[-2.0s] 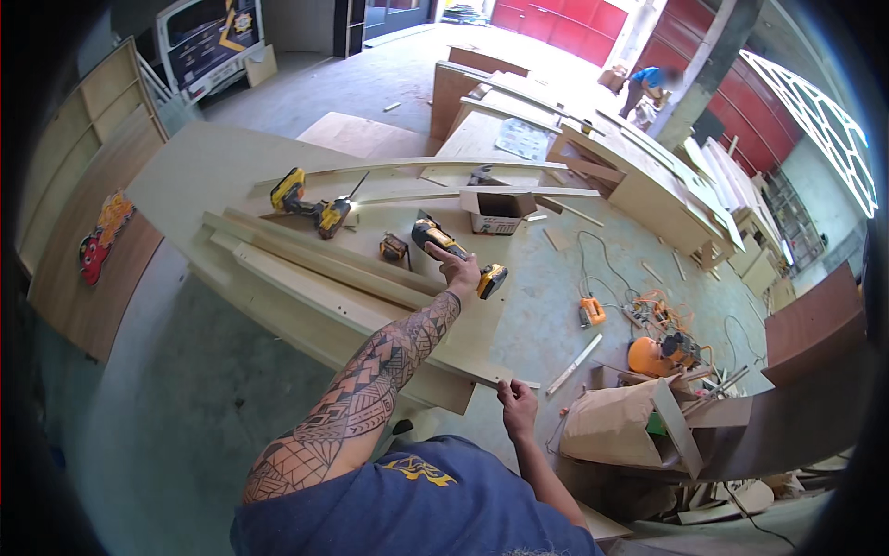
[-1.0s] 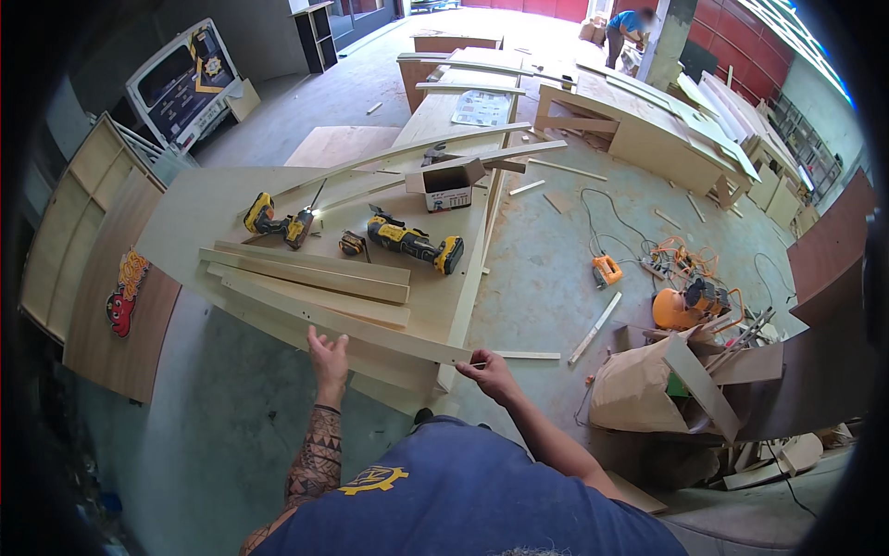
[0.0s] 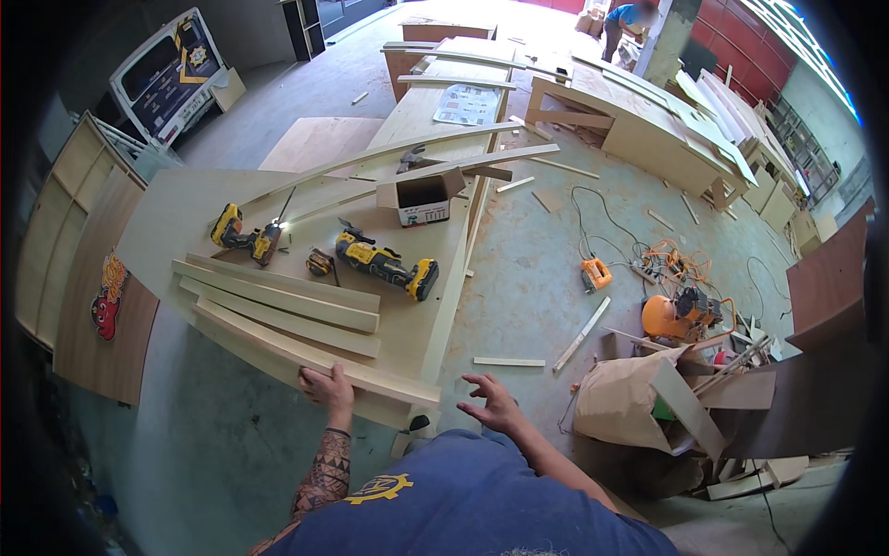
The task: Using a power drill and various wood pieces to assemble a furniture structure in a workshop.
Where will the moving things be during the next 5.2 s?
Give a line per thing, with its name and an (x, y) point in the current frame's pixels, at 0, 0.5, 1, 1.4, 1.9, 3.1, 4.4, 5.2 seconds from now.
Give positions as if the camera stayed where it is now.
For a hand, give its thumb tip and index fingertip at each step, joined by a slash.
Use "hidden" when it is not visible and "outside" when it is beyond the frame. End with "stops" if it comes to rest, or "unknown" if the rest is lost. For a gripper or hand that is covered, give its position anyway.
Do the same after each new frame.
long joined wooden batten: (303, 359) (289, 369) (293, 370) (294, 371) (292, 360) (305, 359) (305, 359) (248, 391)
left hand: (337, 365)/(300, 368) (303, 377)/(293, 384) (299, 376)/(294, 384) (301, 390)/(297, 394) (304, 402)/(303, 415) (443, 451)/(423, 476) (549, 458)/(544, 462) (376, 507)/(367, 508)
right hand: (460, 405)/(465, 379) (573, 385)/(577, 373) (560, 375)/(560, 367) (572, 350)/(575, 349) (575, 288)/(574, 294) (558, 246)/(561, 249) (371, 381)/(351, 362) (339, 401)/(297, 394)

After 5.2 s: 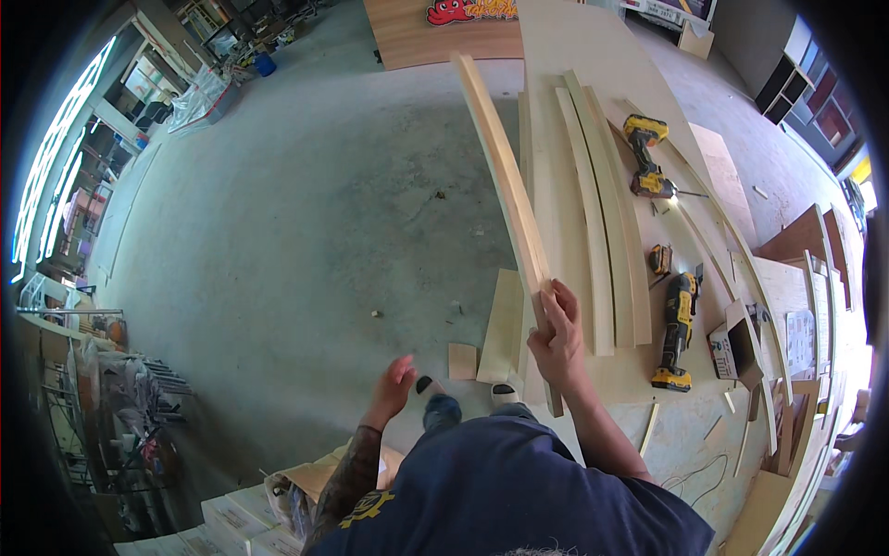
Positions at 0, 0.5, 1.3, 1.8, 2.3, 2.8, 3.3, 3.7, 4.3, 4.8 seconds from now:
long joined wooden batten: (518, 222) (367, 169) (350, 171) (362, 141) (406, 109) (456, 105) (480, 136) (489, 164) (514, 181) (534, 205)
left hand: (413, 370)/(406, 357) (296, 167)/(313, 151) (325, 160)/(331, 148) (347, 121)/(356, 114) (403, 105)/(409, 103) (444, 115)/(449, 114) (469, 149)/(484, 132) (487, 176)/(500, 165) (513, 184)/(521, 179) (526, 205)/(536, 202)
right hand: (543, 331)/(546, 292) (445, 307)/(426, 283) (518, 233)/(504, 246) (496, 215)/(491, 217) (485, 189)/(490, 195) (432, 75)/(452, 57) (479, 130)/(488, 127) (480, 163)/(491, 152) (451, 306)/(463, 320) (473, 250)/(485, 262)

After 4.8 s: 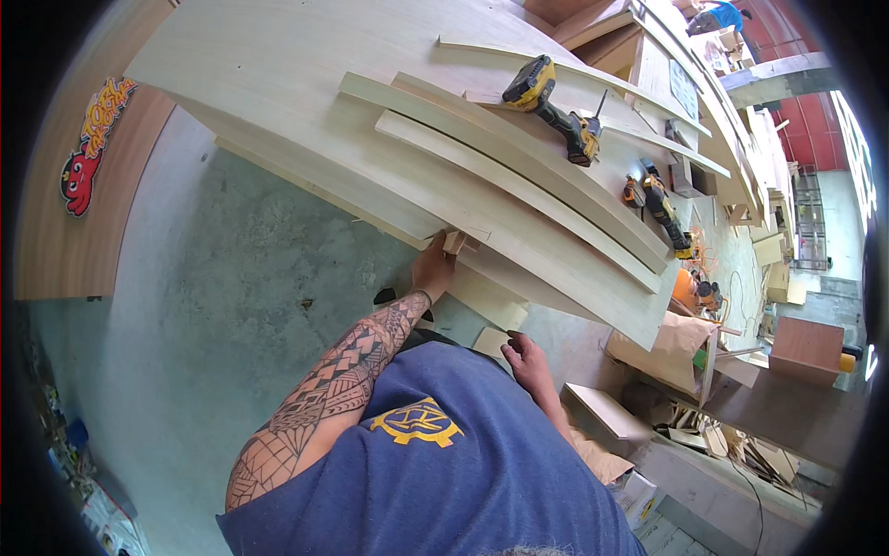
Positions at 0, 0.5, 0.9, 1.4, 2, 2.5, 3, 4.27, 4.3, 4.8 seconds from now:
long joined wooden batten: (453, 243) (459, 244) (454, 243) (455, 239) (456, 243) (459, 243) (469, 251) (457, 246) (457, 246) (464, 243)
left hand: (450, 252)/(444, 235) (461, 249)/(460, 232) (459, 244)/(457, 225) (465, 230)/(463, 220) (477, 230)/(472, 226) (471, 233)/(469, 222) (484, 245)/(482, 229) (480, 245)/(474, 228) (480, 245)/(474, 228) (487, 243)/(476, 223)
right hand: (505, 346)/(511, 333) (531, 276)/(538, 237) (536, 260)/(536, 220) (541, 260)/(534, 215) (543, 255)/(540, 215) (540, 259)/(538, 219) (535, 258)/(537, 217) (514, 239)/(510, 198) (513, 239)/(510, 198) (521, 239)/(518, 199)

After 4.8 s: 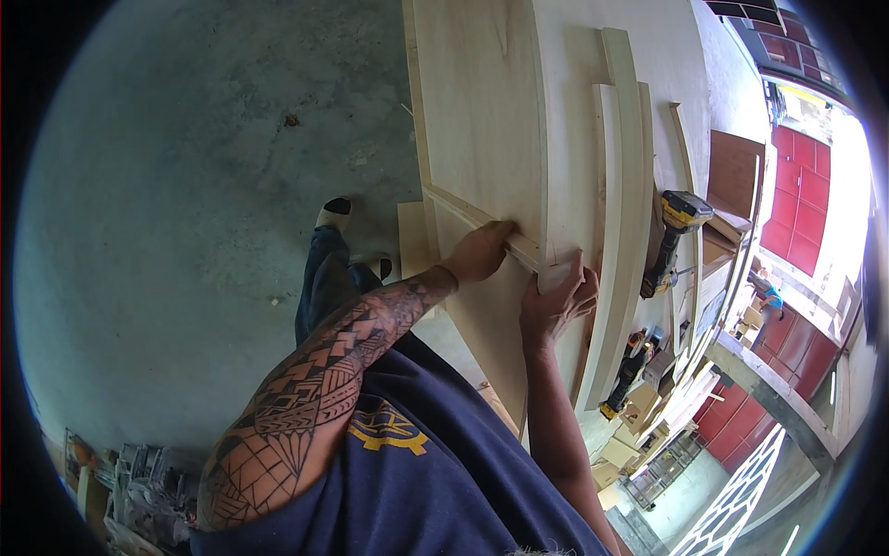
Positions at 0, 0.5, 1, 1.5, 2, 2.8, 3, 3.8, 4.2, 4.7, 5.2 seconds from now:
long joined wooden batten: (485, 225) (463, 207) (476, 222) (467, 214) (480, 243) (478, 229) stops
left hand: (502, 247)/(512, 223) (471, 196)/(477, 201) (486, 207)/(495, 216) (474, 202)/(483, 207) (486, 230)/(495, 237) (483, 213)/(492, 222) stops
right hand: (541, 279)/(583, 253) (527, 264)/(569, 229) (529, 275)/(578, 245) (522, 267)/(572, 238) (538, 289)/(581, 255) (535, 288)/(579, 253) unknown

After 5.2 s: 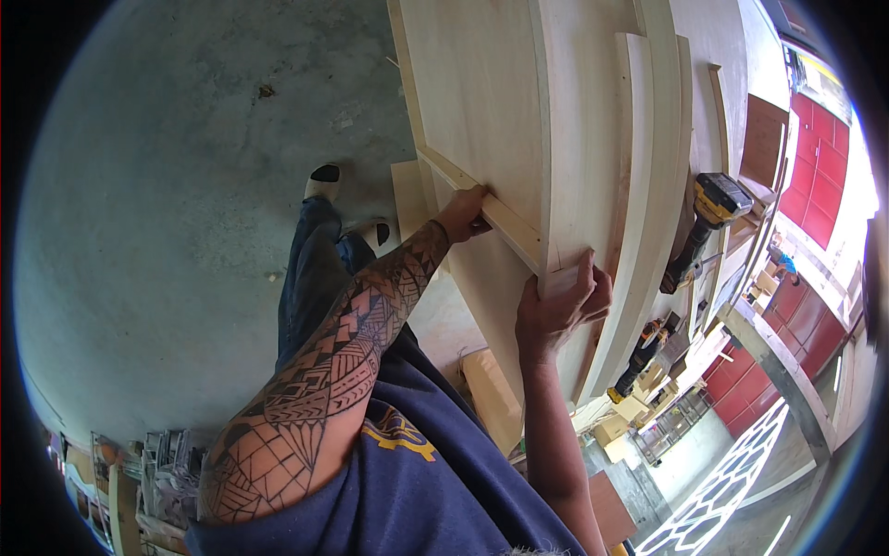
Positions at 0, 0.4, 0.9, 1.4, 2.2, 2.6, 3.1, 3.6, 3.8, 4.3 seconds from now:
cordless drill with long bit: (700, 231) (700, 231) (700, 231) (700, 231) (700, 231) (700, 231) (700, 231) (700, 231) (690, 215) (722, 235)
left hand: (489, 185)/(497, 194) (496, 190)/(511, 200) (502, 188)/(516, 197) (500, 187)/(516, 196) (491, 194)/(495, 208) (506, 199)/(519, 211) (440, 177)/(433, 180) (665, 257)/(698, 247) (682, 212)/(702, 218) (715, 220)/(736, 249)
right hand: (541, 284)/(595, 252) (545, 276)/(597, 249) (551, 270)/(603, 246) (550, 268)/(601, 245) (548, 266)/(597, 240) (536, 259)/(592, 237) (524, 250)/(582, 231) (640, 304)/(657, 303) (649, 253)/(653, 253) (664, 276)/(662, 274)

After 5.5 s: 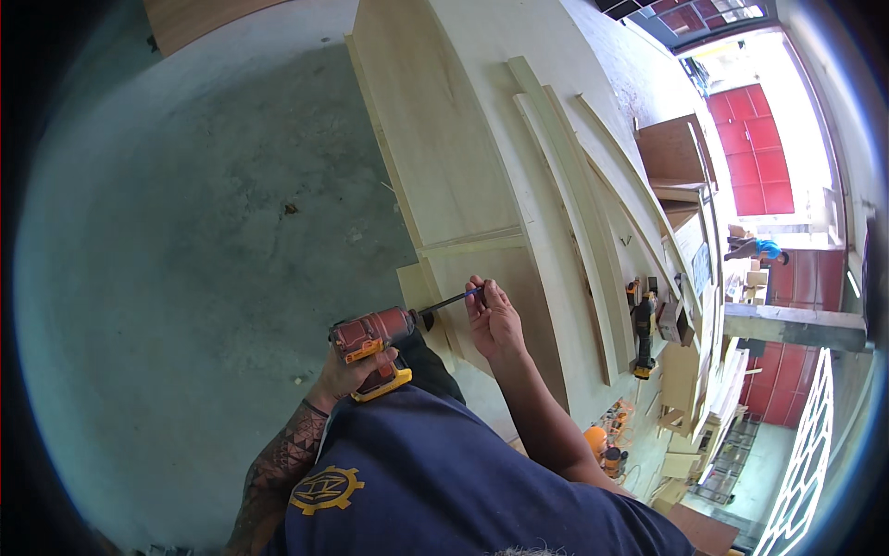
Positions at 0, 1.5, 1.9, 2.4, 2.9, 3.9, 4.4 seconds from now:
cordless drill with long bit: (369, 350) (410, 331) (408, 334) (411, 334) (416, 329) (437, 313) (437, 311)
small dark screw: (478, 289) (487, 240) (479, 243) (485, 245) (491, 245) (509, 244) (511, 243)
left hand: (389, 353)/(387, 341) (423, 328)/(427, 320) (416, 330)/(423, 320) (422, 331)/(427, 320) (426, 327)/(432, 318) (455, 304)/(457, 302) (455, 301)/(453, 311)
right hand: (492, 283)/(484, 281) (533, 245)/(536, 224) (531, 243)/(543, 217) stops

